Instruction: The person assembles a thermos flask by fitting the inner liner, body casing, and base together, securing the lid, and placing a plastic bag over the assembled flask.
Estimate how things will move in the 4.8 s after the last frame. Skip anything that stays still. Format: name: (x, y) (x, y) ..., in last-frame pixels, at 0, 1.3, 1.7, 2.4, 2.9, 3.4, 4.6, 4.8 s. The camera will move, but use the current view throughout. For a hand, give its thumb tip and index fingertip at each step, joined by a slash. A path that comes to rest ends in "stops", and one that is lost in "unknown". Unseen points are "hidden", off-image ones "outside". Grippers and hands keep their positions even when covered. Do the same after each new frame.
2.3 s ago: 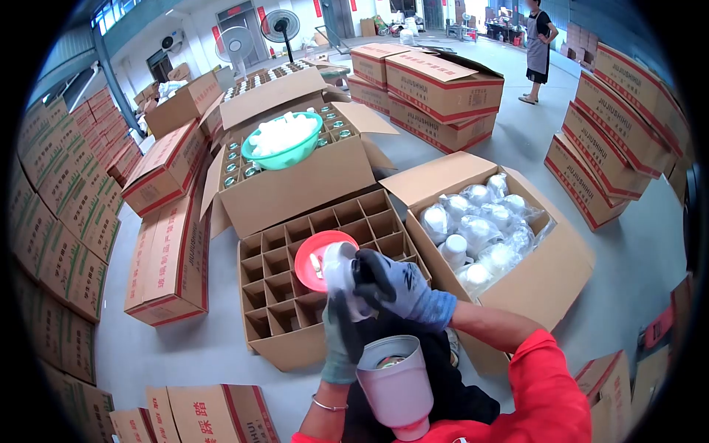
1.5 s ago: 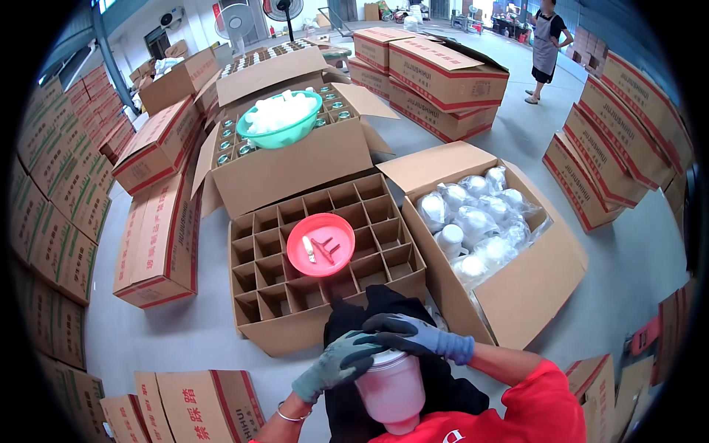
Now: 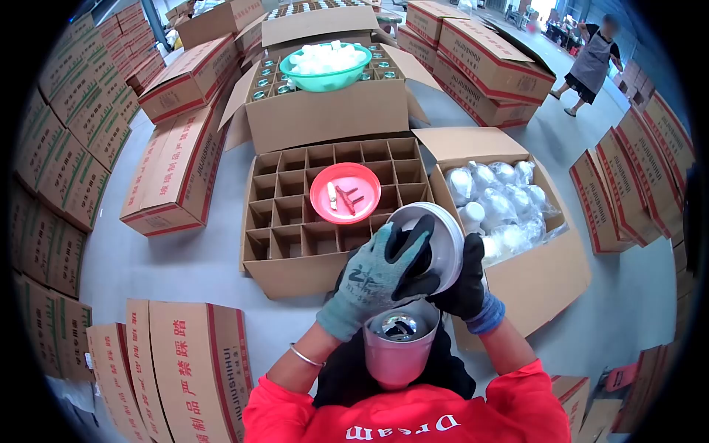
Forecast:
white round flask base: (427, 246) (417, 237) (418, 293) (427, 297) (437, 262) (423, 259) (444, 264) (437, 284)
black screw plug: (410, 250) (386, 245) hidden hidden (410, 265) hidden (418, 261) (412, 283)
left hand: (426, 279)/(418, 224) (410, 264)/(393, 215) (420, 285)/(435, 259) (437, 310)/(446, 245) (429, 285)/(417, 237) (422, 289)/(413, 232) (430, 288)/(416, 247) (423, 275)/(437, 258)
right hand: (475, 233)/(417, 232) (444, 278)/(428, 221) (417, 346)/(399, 317) (427, 346)/(413, 325) (429, 313)/(433, 236) (437, 335)/(433, 263) (439, 305)/(423, 254) (430, 336)/(428, 259)

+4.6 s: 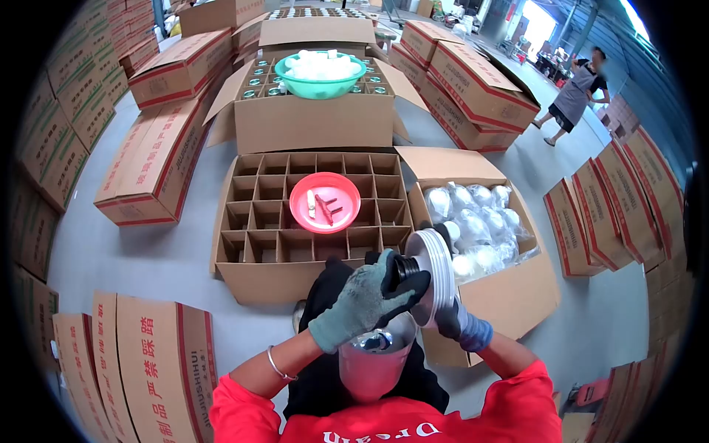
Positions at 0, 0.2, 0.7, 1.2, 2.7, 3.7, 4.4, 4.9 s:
white round flask base: (430, 277) (422, 296) (439, 274) (427, 291) (434, 257) (406, 255) (412, 270) (387, 342)
black screw plug: (405, 272) (399, 294) (413, 276) (401, 290) (422, 263) (396, 253) (407, 272) (403, 295)
left hand: (417, 299)/(403, 259) (411, 286)/(423, 271) (421, 285)/(424, 257) (406, 298)/(401, 263) (414, 295)/(433, 263) (417, 300)/(425, 253) (410, 318)/(430, 283) (368, 376)/(394, 336)
right hand: (425, 316)/(408, 267) (412, 346)/(413, 272) (428, 334)/(422, 253) (406, 347)/(425, 260) (461, 246)/(419, 240) (407, 262)/(395, 229) (404, 281)/(389, 262) (385, 313)/(376, 300)

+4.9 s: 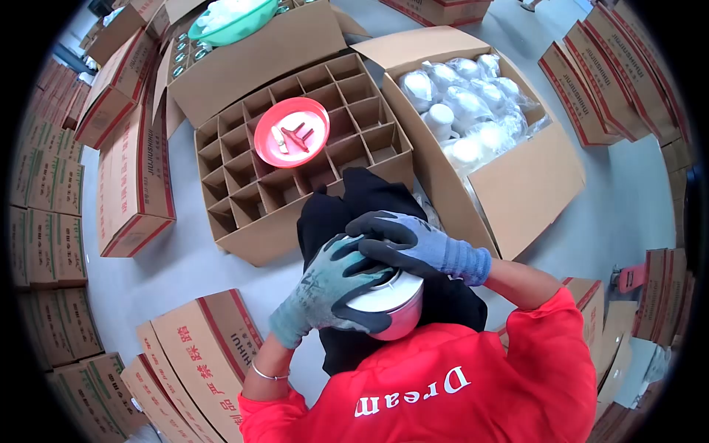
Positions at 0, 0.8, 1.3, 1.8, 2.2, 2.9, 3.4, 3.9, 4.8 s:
white thermos flask body: (395, 317) (395, 317) (395, 317) (395, 317) (395, 317) (420, 338) (440, 328) (435, 296) (395, 315)
white round flask base: (382, 282) (386, 259) (385, 274) (375, 273) (389, 285) (446, 302) (475, 296) (464, 252) (432, 279)
black screw plug: (375, 225) (389, 257) (382, 274) (374, 270) (387, 275) (453, 301) hidden hidden hidden
left hand: (372, 326)/(389, 271) (346, 237)/(352, 219) (387, 278)/(399, 253) (377, 270)/(373, 238) (401, 271)/(373, 242) (391, 282)/(384, 263) (381, 298)/(385, 283) (382, 282)/(385, 263) (378, 291)/(386, 282)
right hand: (366, 249)/(355, 232) (404, 274)/(392, 247) (413, 276)/(406, 239) (406, 270)/(396, 240) (402, 264)/(389, 239) (455, 312)/(446, 275) (462, 289)/(445, 251) (451, 230)/(433, 210) (441, 290)/(411, 248)

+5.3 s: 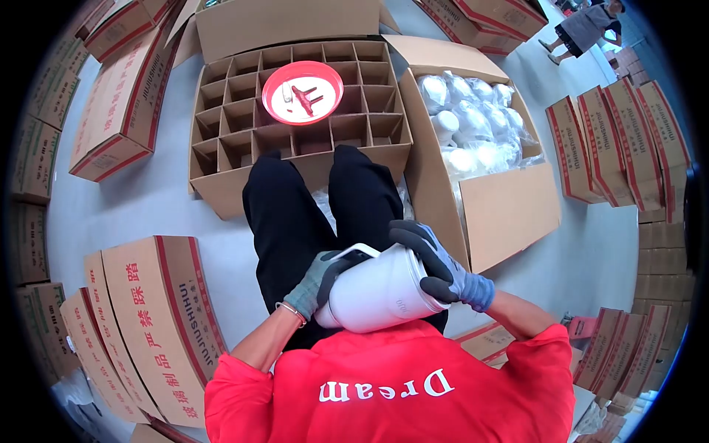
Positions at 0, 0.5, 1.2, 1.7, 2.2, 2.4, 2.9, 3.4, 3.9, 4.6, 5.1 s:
white thermos flask body: (374, 291) (383, 289) (396, 279) (394, 256) (401, 261) (398, 243) (384, 279) (395, 281) (399, 237) (396, 227) (391, 266)
white round flask base: (423, 275) (431, 264) (444, 264) (453, 243) (466, 255) (460, 235) (434, 261) (447, 263) (458, 222) (453, 223) (449, 253)
left hand: (356, 265)/(363, 263) (359, 267)/(366, 262) (360, 270)/(368, 254) (350, 231)/(358, 217) (357, 229)/(366, 215) (358, 230)/(367, 216) (352, 262)/(358, 254) (358, 265)/(362, 252) (372, 228)/(381, 210) (380, 210)/(394, 199) (360, 230)/(369, 220)
right hand: (423, 281)/(400, 232) (417, 254)/(408, 217) (441, 236)/(424, 218) (454, 255)/(438, 203) (459, 291)/(439, 213) (460, 260)/(460, 184) (417, 257)/(412, 224) (429, 277)/(411, 226) (464, 227)/(445, 185) (454, 189)/(431, 174) (449, 292)/(424, 222)

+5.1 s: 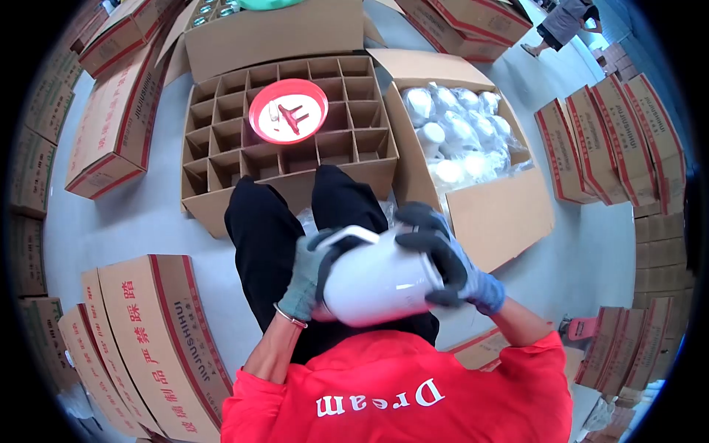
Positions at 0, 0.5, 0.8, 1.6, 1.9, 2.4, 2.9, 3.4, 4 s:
white thermos flask body: (374, 282) (373, 253) (379, 317) (372, 308) (365, 295) (349, 340) (330, 343) (363, 292) (334, 261)
white round flask base: (428, 269) (430, 239) (428, 286) (411, 270) (383, 233) (375, 306) (348, 329) (380, 221) hidden
left hand: (343, 247)/(352, 237) (346, 237)/(357, 222) (367, 288)/(376, 277) (331, 299)/(333, 284) (348, 311)/(354, 298) (356, 291)/(360, 278) (332, 285)/(336, 269) (358, 299)/(363, 289) (345, 272)/(371, 235)
right hand: (428, 307)/(401, 239) (424, 210)/(404, 198) (456, 347)/(400, 267) (399, 271)/(381, 237) (415, 195)/(375, 191) (390, 388)/(323, 347) (363, 353)/(330, 294) (378, 164)/(349, 188) (382, 193)/(396, 195)

